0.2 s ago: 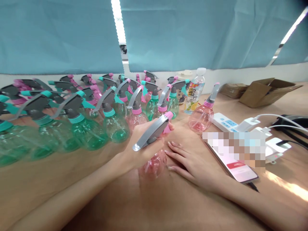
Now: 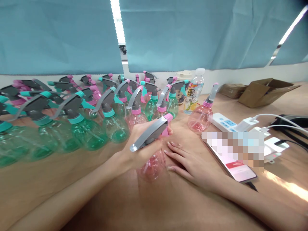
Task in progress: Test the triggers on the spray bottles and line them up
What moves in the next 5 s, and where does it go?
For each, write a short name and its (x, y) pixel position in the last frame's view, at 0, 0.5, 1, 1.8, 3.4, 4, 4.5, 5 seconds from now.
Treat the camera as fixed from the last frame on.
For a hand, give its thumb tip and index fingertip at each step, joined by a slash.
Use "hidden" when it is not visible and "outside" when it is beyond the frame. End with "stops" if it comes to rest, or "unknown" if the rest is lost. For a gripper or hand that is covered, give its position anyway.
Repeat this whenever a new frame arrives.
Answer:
pink spray bottle: (151, 153) (151, 152) (153, 149) (185, 152) (184, 116) stops
pink spray bottle: (203, 113) (203, 113) (203, 113) (203, 113) (203, 113) hidden hidden (137, 177)
left hand: (159, 141)/(160, 144) (160, 140)/(157, 142) (161, 136)/(159, 138) (200, 138)/(202, 128) (158, 170)/(166, 163) (175, 165)/(182, 162) (190, 157)/(193, 152) (150, 155)/(145, 133)
right hand: (171, 170)/(164, 151) (170, 170)/(165, 152) (171, 174)/(165, 151) (184, 177)/(187, 151) (181, 124)/(185, 109) unknown

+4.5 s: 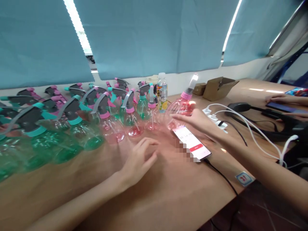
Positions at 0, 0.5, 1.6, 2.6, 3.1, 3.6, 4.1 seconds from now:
pink spray bottle: hidden (87, 175) (9, 204) outside (4, 201) outside (3, 201)
left hand: (155, 151)/(158, 146) (110, 154)/(106, 136) (62, 165)/(69, 153) (53, 172)/(61, 166) (61, 168)/(75, 148) (61, 172)/(59, 168) (64, 171)/(61, 168)

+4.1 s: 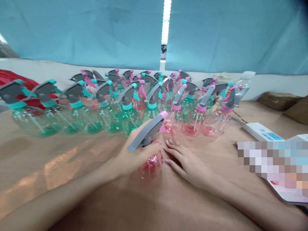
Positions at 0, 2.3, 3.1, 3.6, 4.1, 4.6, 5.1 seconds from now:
left hand: (160, 142)/(160, 139) (158, 141)/(158, 139) (157, 142)/(163, 126) (161, 144)/(164, 116) stops

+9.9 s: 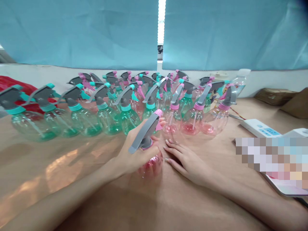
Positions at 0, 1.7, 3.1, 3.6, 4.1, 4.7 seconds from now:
pink spray bottle: (148, 150) (148, 150) (263, 124) (240, 111) (237, 111) (240, 117)
left hand: (155, 144)/(165, 130) (156, 143)/(164, 126) (231, 164)/(219, 138) (216, 162)/(217, 150) (215, 158)/(217, 150) (153, 160)/(156, 161)
right hand: (168, 160)/(165, 149) (168, 161)/(163, 149) (252, 137)/(253, 123) (233, 117)/(235, 109) (239, 121)/(247, 104) (159, 158)/(154, 154)

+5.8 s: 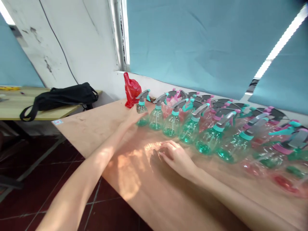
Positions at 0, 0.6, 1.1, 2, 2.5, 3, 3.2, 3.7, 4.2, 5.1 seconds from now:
green spray bottle: (142, 110) (167, 149) (257, 184) (288, 173) (303, 169) (298, 169) (297, 169) (299, 169) (297, 168) (297, 167)
left hand: (147, 112)/(141, 105) (173, 150)/(164, 136) (237, 182)/(219, 152) (266, 156)/(272, 148) (266, 157)/(271, 156) unknown
right hand: (162, 154)/(159, 151) (161, 170)/(166, 138) (217, 204)/(213, 155) (247, 179)/(236, 170) (237, 177)/(226, 165) stops

